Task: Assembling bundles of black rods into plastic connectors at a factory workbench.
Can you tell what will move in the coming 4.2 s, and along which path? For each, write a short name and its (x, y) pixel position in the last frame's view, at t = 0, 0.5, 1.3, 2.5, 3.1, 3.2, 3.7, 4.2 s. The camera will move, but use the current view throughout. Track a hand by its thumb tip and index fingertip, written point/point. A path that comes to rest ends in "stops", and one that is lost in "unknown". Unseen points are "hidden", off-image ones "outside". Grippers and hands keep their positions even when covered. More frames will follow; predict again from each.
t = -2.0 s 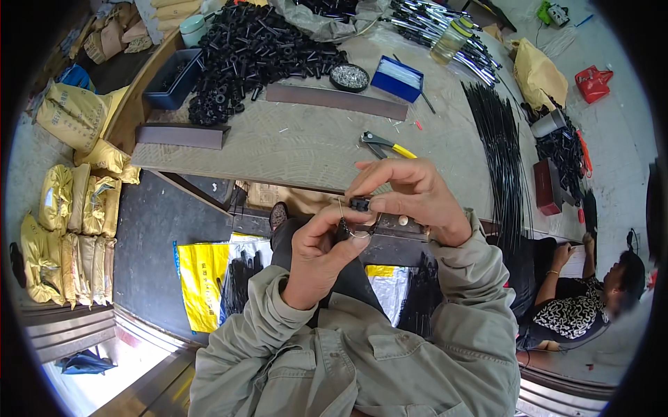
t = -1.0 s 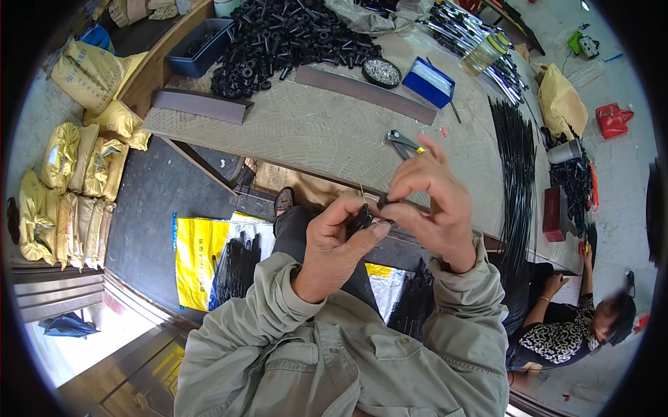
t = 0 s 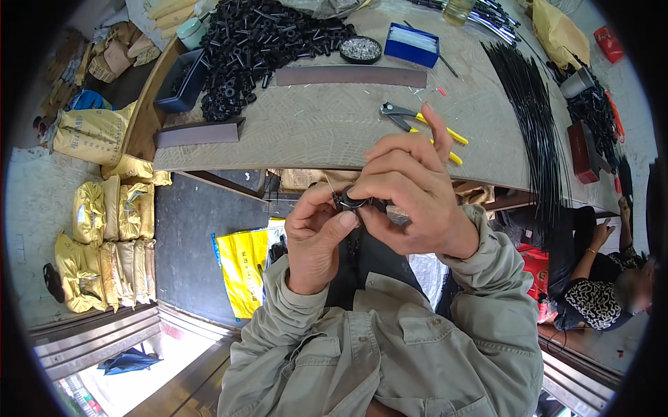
black plastic ring connector: (353, 197) (333, 220) (318, 283) (304, 289) (316, 294) (318, 290) (308, 264) (310, 266)
wired bundle of black rods: (353, 229) (345, 249) (326, 278) (316, 282) (326, 289) (330, 288) (314, 275) hidden
yellow-handled cutting pliers: (420, 125) (420, 125) (420, 125) (420, 125) (420, 125) (420, 125) (417, 118) (393, 222)
thin silver wire: (340, 200) (342, 228) (309, 279) (325, 287) (333, 290) (337, 286) (323, 274) (327, 272)
left hand: (354, 218)/(342, 186) (326, 235)/(325, 209) (312, 293)/(321, 275) (313, 291)/(304, 256) (343, 301)/(334, 277) (347, 304)/(338, 278) (294, 276)/(330, 254) (306, 279)/(328, 263)
right hand: (371, 198)/(365, 186) (345, 244)/(353, 228) (337, 302)/(338, 275) (329, 279)/(325, 263) (332, 283)/(327, 275) (333, 280)/(328, 273) (422, 129)/(433, 123) (404, 202)/(390, 202)

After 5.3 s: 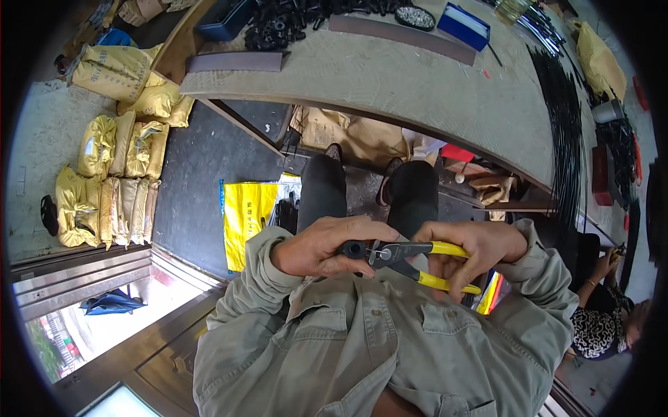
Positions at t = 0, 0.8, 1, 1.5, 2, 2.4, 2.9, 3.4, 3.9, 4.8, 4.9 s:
black plastic ring connector: (354, 249) (362, 249) (360, 235) (356, 210) (342, 192) (339, 182) (325, 166) (343, 173) (337, 212) (378, 235) (359, 228)
yellow-handled cutting pliers: (423, 262) (426, 263) (419, 235) (421, 195) (393, 198) (445, 23) (411, 4) (412, 63) (443, 167) (466, 235) (450, 229)
left hand: (368, 283)/(393, 232) (372, 288)/(401, 229) (374, 279)/(392, 221) (384, 236)/(380, 184) (343, 198)/(357, 162) (331, 182)/(358, 167) (313, 168)/(348, 158) (326, 172)/(368, 151) (330, 220)/(351, 201) (393, 237)/(393, 222) (364, 236)/(371, 216)
right hand: (437, 278)/(422, 245) (453, 287)/(432, 257) (443, 260)/(428, 232) (448, 202)/(434, 168) (396, 213)/(402, 199) (435, 45)/(441, 47) (419, 24)/(426, 20) (399, 109)/(400, 102) (391, 209)/(397, 192) (400, 237)/(409, 218) (390, 246)/(400, 220)

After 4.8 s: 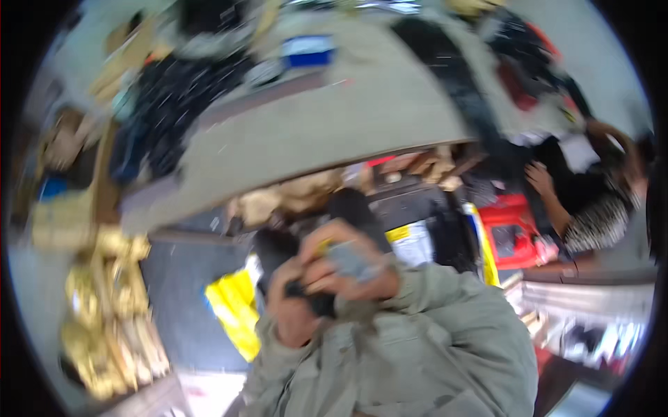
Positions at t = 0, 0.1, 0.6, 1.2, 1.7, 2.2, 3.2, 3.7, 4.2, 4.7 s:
black plastic ring connector: (294, 289) (275, 292) (254, 285) (252, 292) (252, 282) (251, 287) (271, 290) outside hidden hidden
wired bundle of black rods: hidden hidden hidden hidden hidden hidden hidden (180, 379) (275, 304) hidden
yellow-handled cutting pliers: (342, 257) (306, 265) (288, 259) (319, 259) (307, 249) (311, 247) (337, 264) (334, 108) (346, 110) (346, 110)
left hand: (304, 285)/(304, 271) (278, 298)/(284, 275) (245, 289)/(267, 258) (240, 301)/(263, 276) (241, 294)/(266, 260) (244, 299)/(260, 258) (271, 299)/(291, 270) outside (244, 282)/(229, 282) (275, 260)/(265, 253)
right hand: (309, 282)/(306, 264) (298, 296)/(295, 272) (290, 296)/(288, 281) (332, 261)/(323, 252) (329, 235)/(300, 222) (343, 233)/(317, 219) (373, 262)/(343, 260) (345, 117)/(337, 100) (419, 97)/(426, 80) (438, 77)/(445, 69)

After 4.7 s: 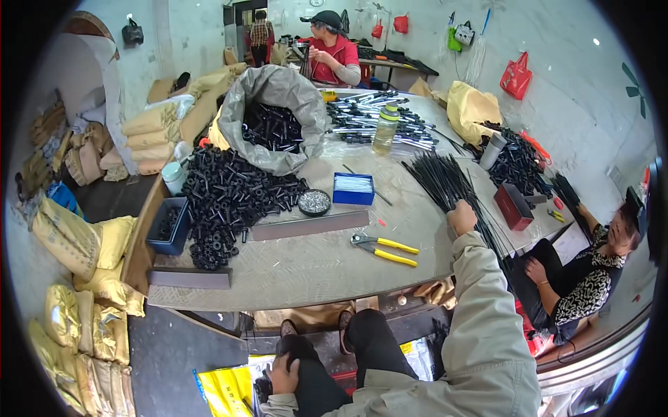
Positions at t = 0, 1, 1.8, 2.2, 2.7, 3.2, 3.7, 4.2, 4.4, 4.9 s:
bundle of black umbrella ribs: (451, 196) (461, 144) (429, 130) (336, 215) (332, 239) (356, 229) (381, 242) (337, 232) (292, 235) (344, 240)
left hand: (296, 362)/(286, 355) (326, 369)/(322, 363) (363, 334)/(361, 321) (360, 207)/(353, 210) (328, 219)/(335, 217) (304, 220)/(324, 222) (319, 208)/(338, 210) (326, 217)/(335, 207) (307, 220)/(320, 219) (333, 217)/(343, 210)
right hand: (454, 214)/(460, 206) (458, 148)/(462, 152) (423, 130)/(424, 132) (354, 258)/(365, 232) (356, 280)/(346, 275) (357, 263)/(353, 261) (375, 243)/(373, 235) (357, 262)/(357, 267) (386, 234)/(385, 244) (358, 281)/(357, 276)

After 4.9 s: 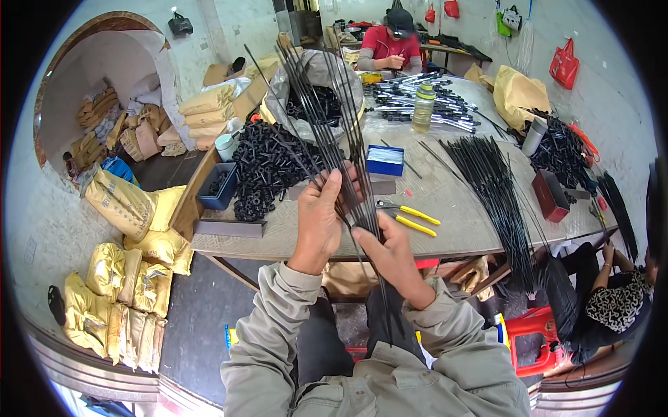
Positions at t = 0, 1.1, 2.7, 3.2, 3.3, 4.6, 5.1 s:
bundle of black umbrella ribs: (347, 193) (340, 195) (316, 193) (334, 184) (333, 190) (309, 227) (323, 242)
left hand: (336, 171)/(348, 168) (338, 187)/(342, 174) (335, 196)/(327, 179) (347, 196)/(338, 178) (347, 196)/(338, 178) (312, 184)/(317, 162) (332, 274)/(336, 229)
right hand: (357, 232)/(358, 228) (359, 223)/(358, 222) (453, 131)/(448, 144) (375, 238)/(372, 229) (361, 243)/(354, 238) (323, 284)/(315, 281) (330, 287)/(328, 278)

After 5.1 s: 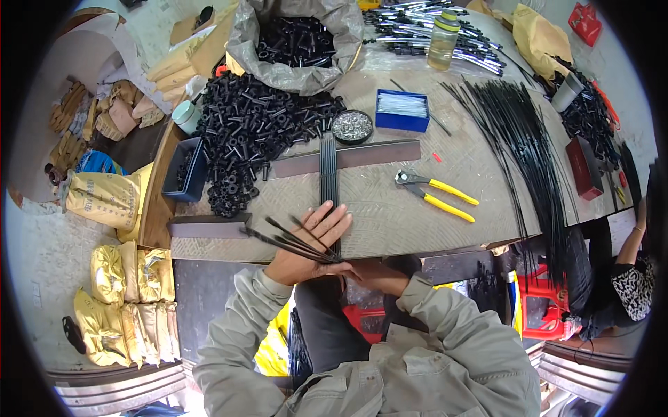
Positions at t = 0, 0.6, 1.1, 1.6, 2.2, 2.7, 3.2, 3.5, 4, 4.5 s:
bundle of black umbrella ribs: (329, 224) (335, 228) (333, 234) (332, 240) (332, 242) (333, 243) (333, 244) (333, 244) (334, 246) (336, 248)
thin silver wire: hidden hidden (399, 87) (341, 141) (344, 141) (343, 143) (334, 141) (333, 142) (348, 140) (344, 140)
right hand: (342, 275)/(339, 262) (402, 106)/(401, 106) (407, 105)/(407, 102) (356, 139)/(351, 137) (362, 139)/(355, 140) (362, 139)/(355, 140) (352, 138)/(348, 137) (351, 138)/(349, 137) (363, 135)/(363, 136) (366, 132)/(365, 133)

